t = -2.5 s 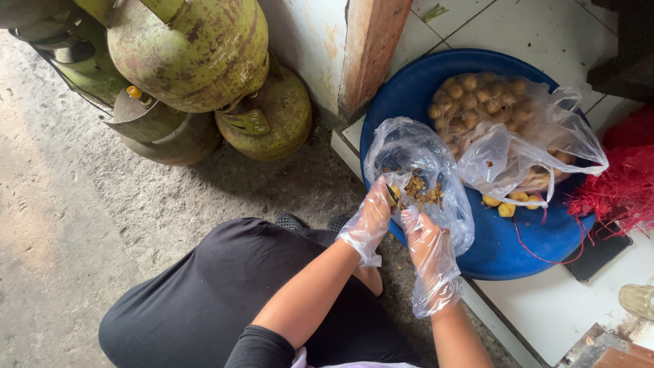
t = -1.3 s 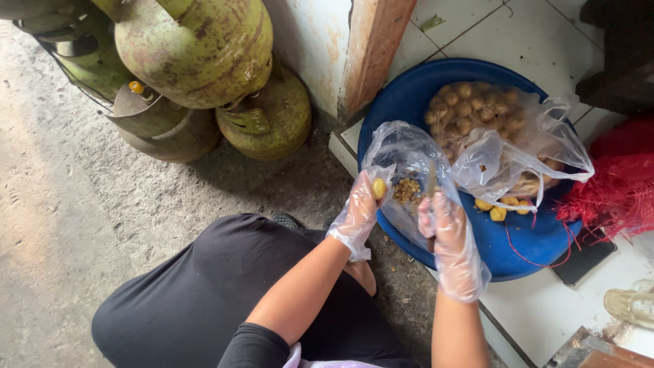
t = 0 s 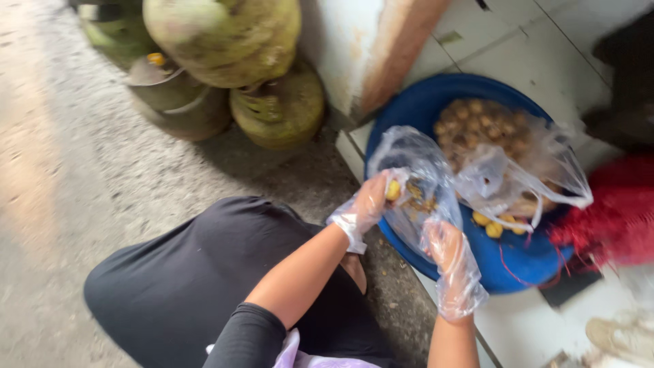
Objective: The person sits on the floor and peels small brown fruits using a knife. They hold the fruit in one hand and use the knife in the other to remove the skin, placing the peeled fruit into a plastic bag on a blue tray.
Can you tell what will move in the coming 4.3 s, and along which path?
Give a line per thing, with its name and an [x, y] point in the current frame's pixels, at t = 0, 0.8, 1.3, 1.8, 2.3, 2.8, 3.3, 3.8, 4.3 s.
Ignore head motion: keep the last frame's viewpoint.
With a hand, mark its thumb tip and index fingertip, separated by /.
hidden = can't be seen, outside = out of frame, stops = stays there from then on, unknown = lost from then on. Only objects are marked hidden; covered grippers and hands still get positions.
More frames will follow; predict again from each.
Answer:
small yellow-brown fruit: [392, 189] [220, 234] [233, 216] [238, 206] [236, 220] [268, 233] [271, 187] [354, 180] [371, 186]
small paring knife: [430, 200] [231, 184] [240, 197] [247, 173] [264, 163] [280, 158] [319, 170] [357, 196] [371, 199]
left hand: [387, 171]/[401, 180] [196, 221]/[219, 218] [221, 205]/[239, 204] [222, 211]/[242, 202] [225, 223]/[247, 209] [256, 232]/[271, 219] [256, 182]/[283, 180] [340, 166]/[362, 168] [357, 175]/[372, 187]
right hand: [429, 221]/[425, 230] [237, 216]/[248, 218] [240, 213]/[243, 210] [257, 198]/[257, 200] [275, 186]/[275, 194] [291, 178]/[290, 188] [328, 185]/[323, 192] [363, 212]/[368, 213] [381, 216]/[383, 216]

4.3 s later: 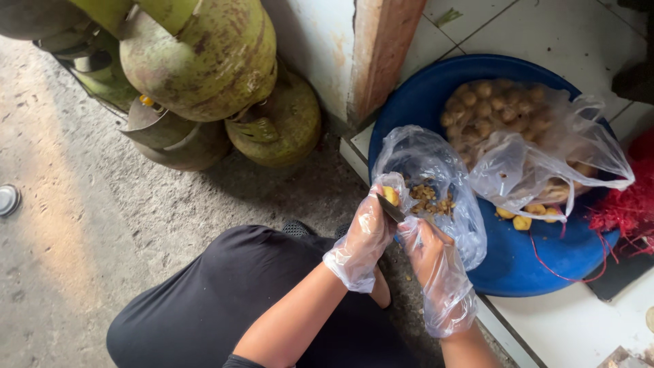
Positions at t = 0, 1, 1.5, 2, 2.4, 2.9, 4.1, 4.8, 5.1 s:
small yellow-brown fruit: [390, 195] [407, 195] [405, 194] [404, 198] [411, 209] [407, 205] [400, 202] stops
small paring knife: [392, 211] [411, 207] [411, 202] [409, 203] [416, 198] [416, 201] [440, 199] [423, 206] [414, 207]
left hand: [375, 186]/[392, 196] [400, 188]/[417, 187] [397, 191]/[414, 189] [395, 189]/[410, 193] [402, 193]/[416, 202] [396, 191]/[410, 198] [388, 187]/[405, 197] [393, 187]/[406, 206] [393, 185]/[407, 204]
right hand: [404, 228]/[407, 227] [423, 227]/[423, 226] [423, 219]/[422, 223] [420, 222]/[421, 226] [426, 217]/[428, 222] [426, 219]/[430, 231] [423, 210]/[417, 218] [436, 216]/[426, 237] [432, 218]/[424, 234]

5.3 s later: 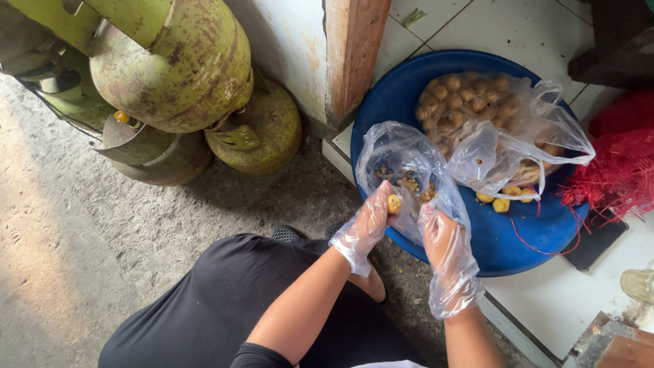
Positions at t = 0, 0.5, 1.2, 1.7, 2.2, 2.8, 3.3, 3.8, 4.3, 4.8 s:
small yellow-brown fruit: [393, 204] [402, 207] [387, 198] [383, 195] [385, 195] [392, 203] [387, 194] [386, 200] [395, 206] [402, 206]
small paring knife: [413, 201] [418, 183] [399, 199] [378, 205] [380, 203] [397, 197] [385, 204] [388, 196] [428, 194] [414, 184]
left hand: [384, 185]/[398, 202] [394, 193]/[410, 195] [380, 178]/[387, 201] [374, 178]/[385, 195] [373, 181]/[387, 192] [381, 188]/[393, 196] [374, 188]/[387, 193] [377, 191]/[388, 190] [389, 190]/[400, 208] [391, 193]/[406, 210]
right hand: [421, 210]/[421, 222] [410, 205]/[417, 202] [410, 208]/[403, 215] [394, 217]/[398, 215] [394, 219]/[398, 215] [403, 207]/[407, 213] [398, 217]/[404, 217] [399, 212]/[405, 217] [433, 199]/[421, 213] [422, 195]/[411, 204]

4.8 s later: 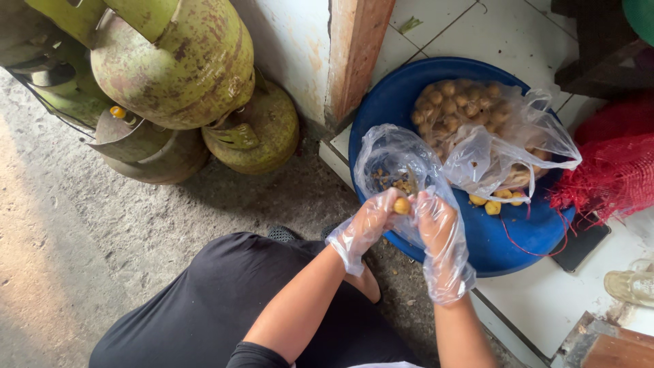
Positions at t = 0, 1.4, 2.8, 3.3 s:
small yellow-brown fruit: [402, 205] [387, 202] [386, 202] [404, 205]
small paring knife: [413, 184] [385, 208] [386, 209] [414, 198]
left hand: [391, 192]/[405, 209] [374, 180]/[387, 203] [373, 186]/[388, 205] [395, 182]/[406, 195]
right hand: [421, 194]/[410, 203] [401, 221]/[405, 219] [401, 222]/[405, 219] [421, 207]/[422, 210]

